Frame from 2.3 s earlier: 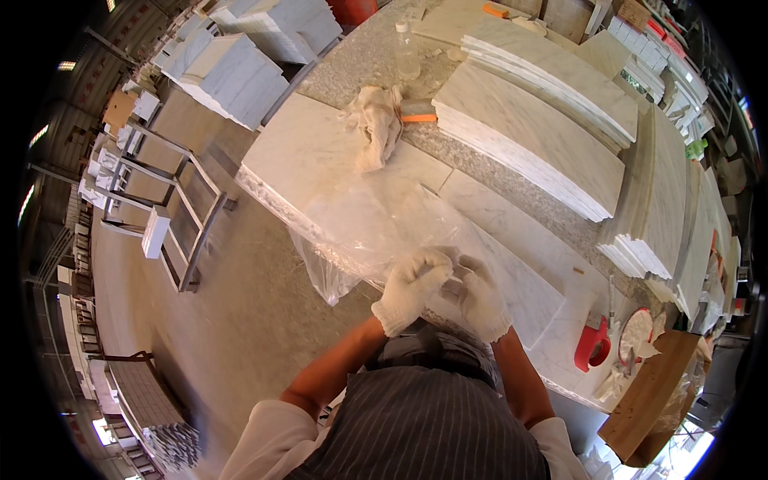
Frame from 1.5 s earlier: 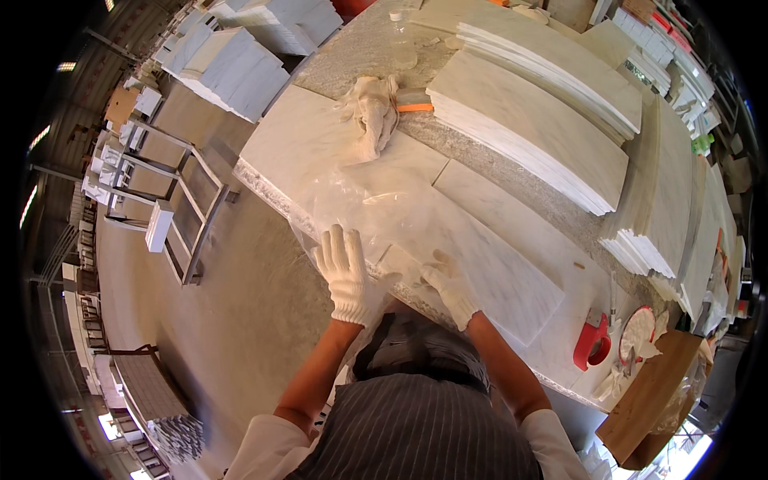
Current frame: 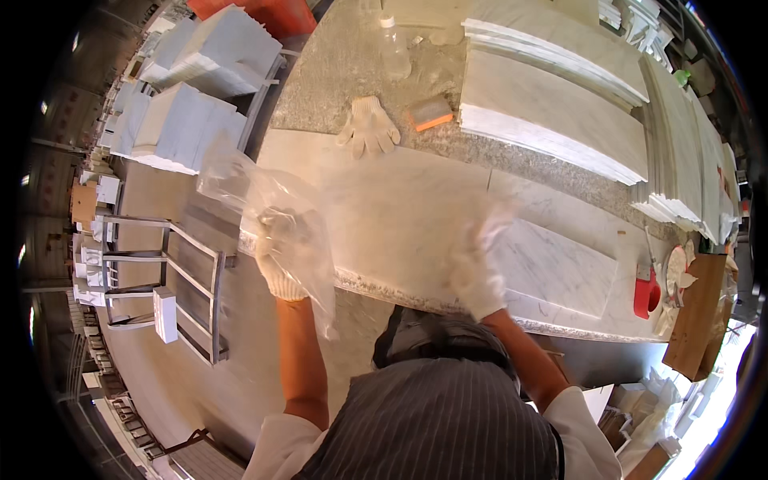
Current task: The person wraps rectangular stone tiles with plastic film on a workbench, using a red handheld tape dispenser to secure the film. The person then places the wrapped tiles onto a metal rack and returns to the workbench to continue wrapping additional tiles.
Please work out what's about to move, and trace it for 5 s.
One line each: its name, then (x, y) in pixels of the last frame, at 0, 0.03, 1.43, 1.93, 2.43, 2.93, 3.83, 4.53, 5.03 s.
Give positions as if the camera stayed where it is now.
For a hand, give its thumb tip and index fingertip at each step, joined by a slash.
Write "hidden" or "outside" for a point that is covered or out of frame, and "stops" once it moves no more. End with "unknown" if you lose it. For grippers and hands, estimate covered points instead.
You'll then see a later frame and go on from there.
clear plastic film sheet: (278, 222) (280, 222) (339, 227) (363, 218) (382, 213) (379, 213) (361, 106) (337, 241) (356, 242)
crumpled white rag: (482, 234) (461, 232) (303, 252) (365, 130) (344, 144) (392, 168) (529, 195) (459, 326) (471, 291)
left hand: (268, 222)/(274, 215) (275, 219)/(280, 212) (413, 291)/(416, 278) (409, 294)/(414, 281) (414, 293)/(421, 277) (411, 291)/(419, 278) (398, 123)/(423, 106) (414, 258)/(405, 241) (432, 277)/(433, 262)
right hand: (483, 258)/(485, 240) (464, 267)/(463, 247) (365, 254)/(350, 240) (403, 133)/(396, 112) (360, 139)/(358, 144) (416, 173)/(408, 163) (549, 220)/(561, 187) (472, 302)/(455, 245) (470, 274)/(463, 255)

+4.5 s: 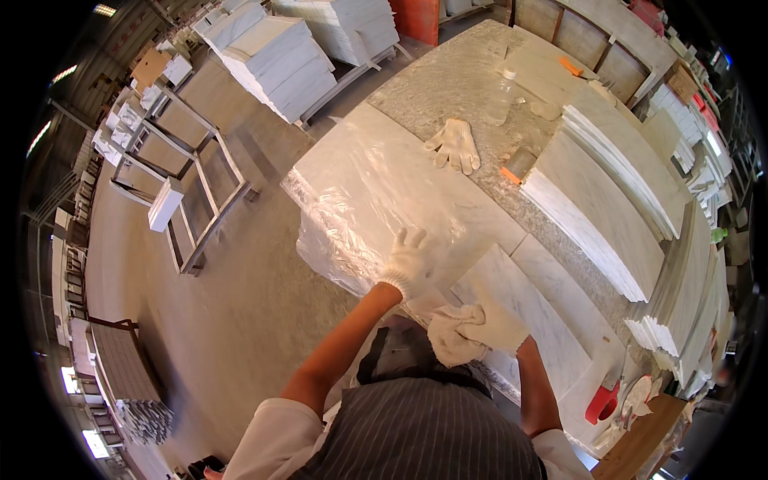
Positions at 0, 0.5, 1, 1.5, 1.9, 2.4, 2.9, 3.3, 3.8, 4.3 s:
clear plastic film sheet: (378, 222) (392, 232) (385, 233) (380, 251) (408, 233) (392, 235) (350, 268) (346, 212) (411, 234) (413, 240)
crumpled white rag: (456, 334) (473, 318) (380, 226) (349, 218) (482, 184) (463, 306) (416, 334) (384, 318) (423, 314) (511, 331)
left hand: (433, 270)/(433, 254) (438, 295)/(445, 284) (439, 311)/(442, 305) (442, 308)/(451, 299) (438, 305)/(451, 299) (433, 301)/(434, 298) (343, 304)/(341, 297) (398, 176)/(405, 175) (494, 226)/(505, 212) (461, 279)/(471, 255)
right hand: (467, 327)/(476, 274) (472, 308)/(473, 290) (388, 258)/(381, 234) (365, 208)/(358, 201) (487, 185)/(488, 167) (451, 315)/(446, 286) (423, 320)/(409, 310) (394, 301)/(378, 295) (426, 325)/(429, 308) (511, 316)/(499, 299)

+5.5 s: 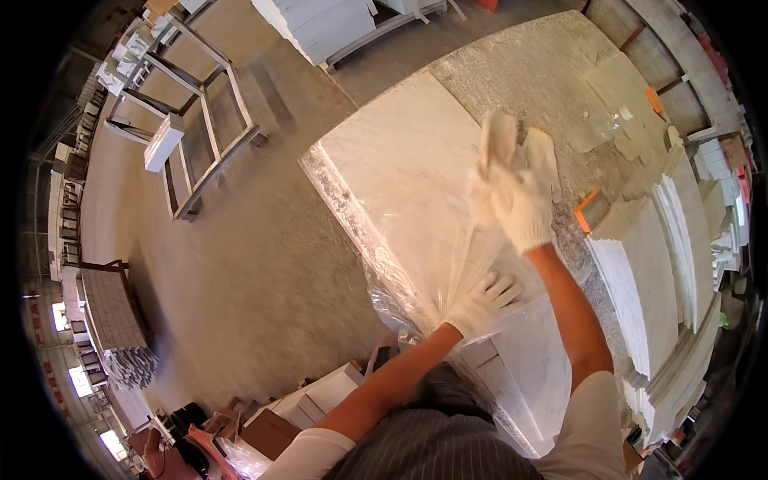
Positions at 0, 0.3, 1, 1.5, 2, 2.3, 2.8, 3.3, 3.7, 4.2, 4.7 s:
clear plastic film sheet: (444, 252) (448, 268) (464, 251) (539, 349) (535, 397) (521, 387) (541, 386) (529, 377) stops
crumpled white rag: (494, 168) (509, 229) (513, 106) stops
left hand: (506, 317)/(524, 300) (506, 315)/(520, 297) (501, 314)/(518, 298) (498, 377)/(519, 376) (535, 402)/(553, 394) (515, 418)/(535, 410) (501, 418)/(525, 415) (433, 375)/(450, 375) (462, 341)/(460, 321) (461, 321)/(454, 314) (459, 327)/(452, 319)
right hand: (496, 199)/(492, 177) (536, 236)/(538, 217) (557, 282)/(571, 267) (545, 414)/(548, 408) (494, 455)/(487, 455) (465, 448)/(460, 445) (528, 440)/(544, 439) (539, 413)/(555, 408) (536, 412)/(553, 405) (534, 407)/(550, 400) (531, 416)/(547, 410)

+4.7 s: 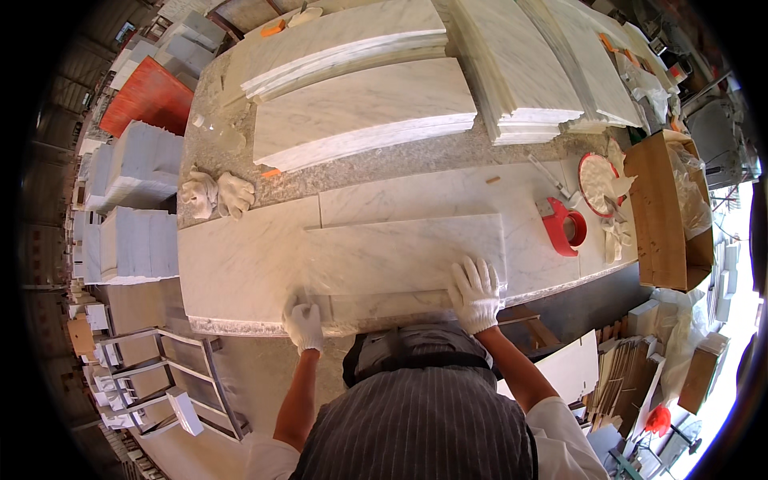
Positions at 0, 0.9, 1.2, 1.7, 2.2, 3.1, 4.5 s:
rectangular white marble tile: (362, 104) (362, 104) (362, 104) (362, 104) (362, 104) (362, 104) (368, 120)
left hand: (313, 307)/(309, 308) (327, 305)/(319, 293) (404, 287)/(405, 265) (407, 284)/(410, 262) (409, 285)/(411, 263) (334, 269)/(310, 249) (369, 124)/(351, 89)
right hand: (453, 285)/(457, 265) (461, 287)/(464, 267) (463, 286)/(465, 267) (502, 257)/(515, 253) (499, 253)/(509, 243) (466, 259)/(468, 235) (465, 263)/(467, 240)

